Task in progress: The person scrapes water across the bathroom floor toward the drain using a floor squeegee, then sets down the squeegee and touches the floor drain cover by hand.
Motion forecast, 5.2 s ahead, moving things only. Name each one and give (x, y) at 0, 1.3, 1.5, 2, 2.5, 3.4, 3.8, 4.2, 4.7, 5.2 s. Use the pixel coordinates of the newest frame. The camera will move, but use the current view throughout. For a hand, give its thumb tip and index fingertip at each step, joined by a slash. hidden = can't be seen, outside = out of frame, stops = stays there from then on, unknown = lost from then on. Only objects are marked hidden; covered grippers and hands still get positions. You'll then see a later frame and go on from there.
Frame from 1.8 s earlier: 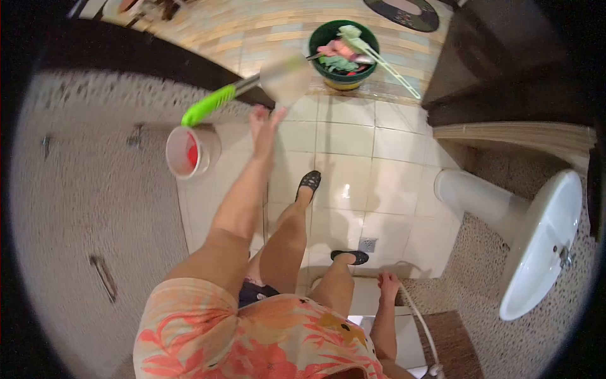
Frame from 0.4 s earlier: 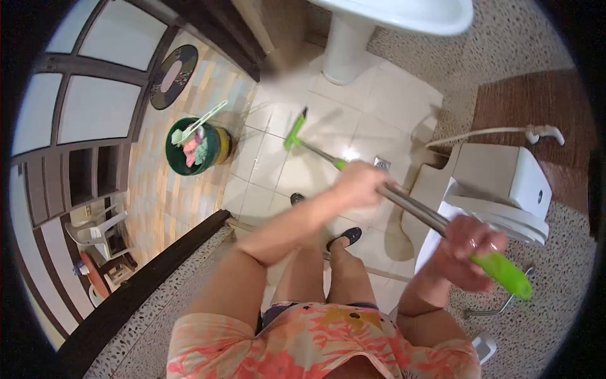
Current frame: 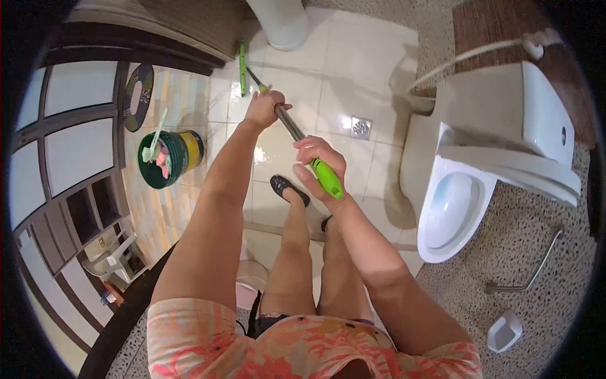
green floor squeegee with metal pole: (277, 108) (279, 187) (305, 189) (289, 217) (328, 242) (367, 238) (427, 219) (334, 184) (332, 155) (263, 79)
left hand: (288, 107)/(280, 106) (281, 175)/(278, 176) (304, 184)/(305, 180) (293, 210)/(290, 209) (322, 241)/(323, 236) (362, 226)/(358, 227) (424, 207)/(416, 207) (339, 177)/(328, 176) (342, 144)/(328, 142) (275, 77)/(269, 79)
right hand: (297, 170)/(306, 164) (330, 263)/(335, 256) (357, 249)/(358, 243) (335, 277)/(337, 276) (381, 306)/(385, 305) (424, 289)/(427, 287) (506, 285)/(502, 287) (399, 244)/(400, 242) (394, 264)/(402, 270) (267, 118)/(270, 117)

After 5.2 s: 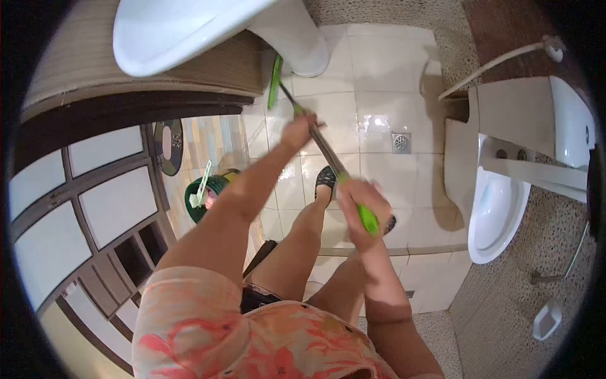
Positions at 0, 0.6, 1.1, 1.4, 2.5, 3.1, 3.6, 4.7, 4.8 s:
green floor squeegee with metal pole: (312, 130) (406, 139) (438, 126) (460, 146) (423, 229) (409, 269) (399, 264) (386, 263) (382, 265)
left hand: (320, 122)/(314, 124) (403, 138)/(392, 130) (420, 111)/(414, 116) (437, 136)/(437, 132) (402, 208)/(408, 204) (394, 233)/(394, 231) (390, 235)/(384, 227) (378, 234)/(382, 224) (373, 236)/(378, 227)
right hand: (345, 198)/(348, 197) (440, 223)/(442, 230) (475, 214)/(478, 207) (497, 218)/(496, 219) (409, 307)/(405, 310) (391, 338)/(389, 338) (386, 326)/(388, 327) (357, 320)/(356, 322) (348, 321)/(347, 326)

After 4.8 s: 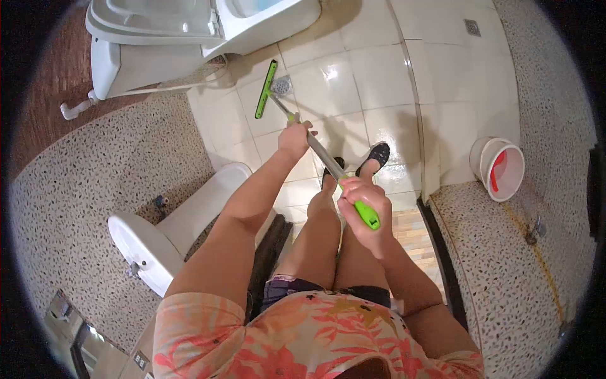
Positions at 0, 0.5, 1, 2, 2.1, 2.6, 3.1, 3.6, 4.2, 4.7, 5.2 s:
green floor squeegee with metal pole: (308, 136) (382, 239) (351, 225) (433, 272) (425, 261) (372, 221) (354, 205) (445, 262) (396, 210) (366, 196) (428, 265)
left hand: (315, 133)/(307, 127) (383, 243)/(386, 239) (348, 216)/(344, 209) (428, 269)/(428, 266) (419, 259)/(419, 256) (365, 209)/(364, 202) (343, 188)/(344, 184) (443, 258)/(445, 253) (385, 195)/(387, 187) (355, 176)/(353, 171) (419, 244)/(418, 239)
right hand: (340, 202)/(350, 203) (433, 340)/(426, 335) (402, 301)/(393, 298) (454, 349)/(447, 348) (452, 338)/(445, 337) (418, 291)/(410, 292) (399, 273)/(391, 272) (464, 349)/(461, 345) (449, 282)/(441, 284) (419, 272)/(412, 273) (417, 371)/(424, 359)

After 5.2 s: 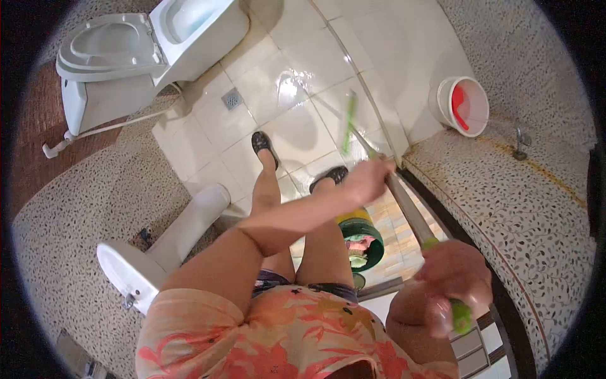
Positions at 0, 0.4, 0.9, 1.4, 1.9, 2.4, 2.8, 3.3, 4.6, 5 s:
green floor squeegee with metal pole: (388, 176) (255, 97) (164, 93) (146, 114) (139, 123) (200, 47) (166, 80) (149, 104) (179, 62) (154, 92)
left hand: (386, 178)/(382, 173) (305, 98)/(304, 99) (212, 93)/(210, 93) (189, 114)/(187, 112) (178, 123)/(178, 123) (251, 44)/(251, 42) (212, 79)/(212, 75) (192, 103)/(191, 97) (222, 56)/(220, 58) (191, 86)/(194, 92)
right hand: (418, 293)/(425, 278) (162, 124)/(172, 123) (92, 142)/(97, 140) (87, 173)/(88, 168) (80, 183)/(83, 178) (126, 101)/(136, 93) (100, 144)/(101, 137) (93, 173)/(91, 166) (128, 120)/(126, 116) (105, 163)/(105, 157)

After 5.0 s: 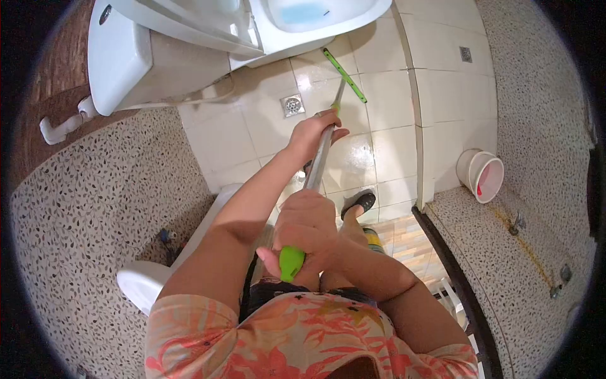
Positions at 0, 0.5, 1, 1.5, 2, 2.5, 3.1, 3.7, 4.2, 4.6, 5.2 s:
green floor squeegee with metal pole: (328, 133) (337, 184) (390, 170) (378, 201) (442, 236) (424, 239) (410, 224) (454, 219) (460, 199) (438, 163) (490, 122)
left hand: (341, 127)/(336, 131) (341, 174)/(337, 167) (359, 145)/(363, 140) (356, 181)/(352, 176) (429, 233)/(427, 225) (411, 234)/(413, 227) (392, 216)/(392, 206) (444, 211)/(445, 203) (438, 177)/(435, 172) (422, 147)/(417, 142) (467, 124)/(468, 121)
right hand: (269, 246)/(289, 247) (306, 303)/(326, 304) (415, 244)/(422, 243) (400, 260)/(405, 262) (476, 280)/(469, 273) (463, 278)/(459, 280) (453, 265)/(450, 266) (488, 261)/(488, 262) (491, 255)/(491, 256) (444, 240)/(456, 243) (525, 181)/(531, 188)

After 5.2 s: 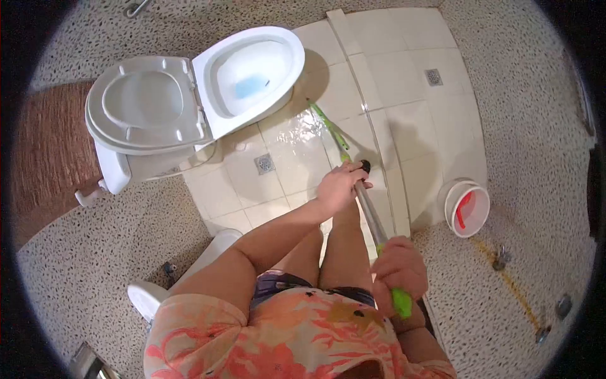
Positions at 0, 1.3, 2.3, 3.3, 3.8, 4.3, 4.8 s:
green floor squeegee with metal pole: (358, 185) outside outside (391, 203) (371, 138) (376, 240) (291, 248)
left hand: (360, 183)/(362, 179) (275, 7)/(278, 5) (362, 20)/(353, 21) (385, 199)/(379, 192) (361, 127)/(357, 122) (378, 223)/(382, 212) (310, 230)/(306, 222)
right hand: (366, 255)/(378, 263) outside outside (430, 271)/(427, 274) (394, 196)/(395, 197) (396, 317)/(399, 314) (265, 315)/(270, 313)

